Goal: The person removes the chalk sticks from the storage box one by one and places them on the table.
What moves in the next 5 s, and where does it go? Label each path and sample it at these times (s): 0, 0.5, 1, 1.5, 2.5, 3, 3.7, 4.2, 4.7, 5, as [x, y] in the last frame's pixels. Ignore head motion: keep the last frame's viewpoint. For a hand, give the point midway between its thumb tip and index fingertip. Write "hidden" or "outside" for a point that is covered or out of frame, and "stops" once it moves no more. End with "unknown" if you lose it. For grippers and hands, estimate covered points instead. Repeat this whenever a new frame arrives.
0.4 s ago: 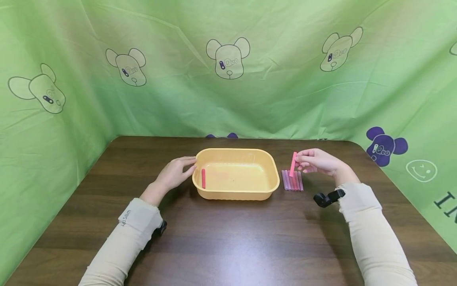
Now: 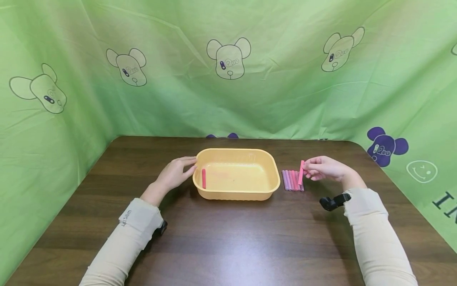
right hand: [315, 169] [322, 174] [318, 176] [316, 178] [306, 168] [279, 158] [252, 158] [239, 161] [232, 162] [227, 163]

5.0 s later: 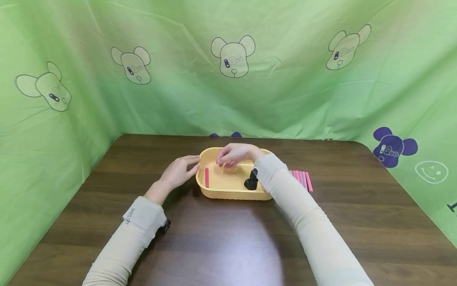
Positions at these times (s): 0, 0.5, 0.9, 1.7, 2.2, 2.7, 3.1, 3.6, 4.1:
red chalk stick: [207, 177] [207, 177] [207, 177] [207, 178] [213, 177] [216, 170] [222, 164] [231, 160] [242, 157]
right hand: [231, 163] [225, 168] [222, 170] [219, 172] [221, 171] [225, 163] [232, 158] [243, 153] [253, 150]

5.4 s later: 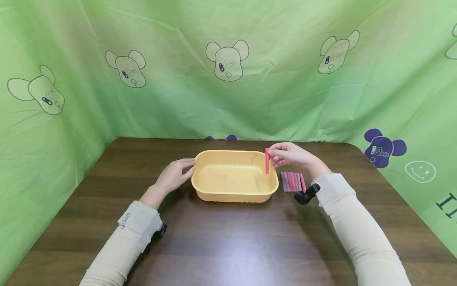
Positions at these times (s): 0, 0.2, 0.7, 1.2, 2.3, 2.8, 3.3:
red chalk stick: [267, 160] [272, 161] [282, 165] [292, 168] [308, 178] [308, 181] [306, 182]
right hand: [279, 154] [285, 154] [296, 157] [307, 161] [321, 171] [320, 175] [316, 177]

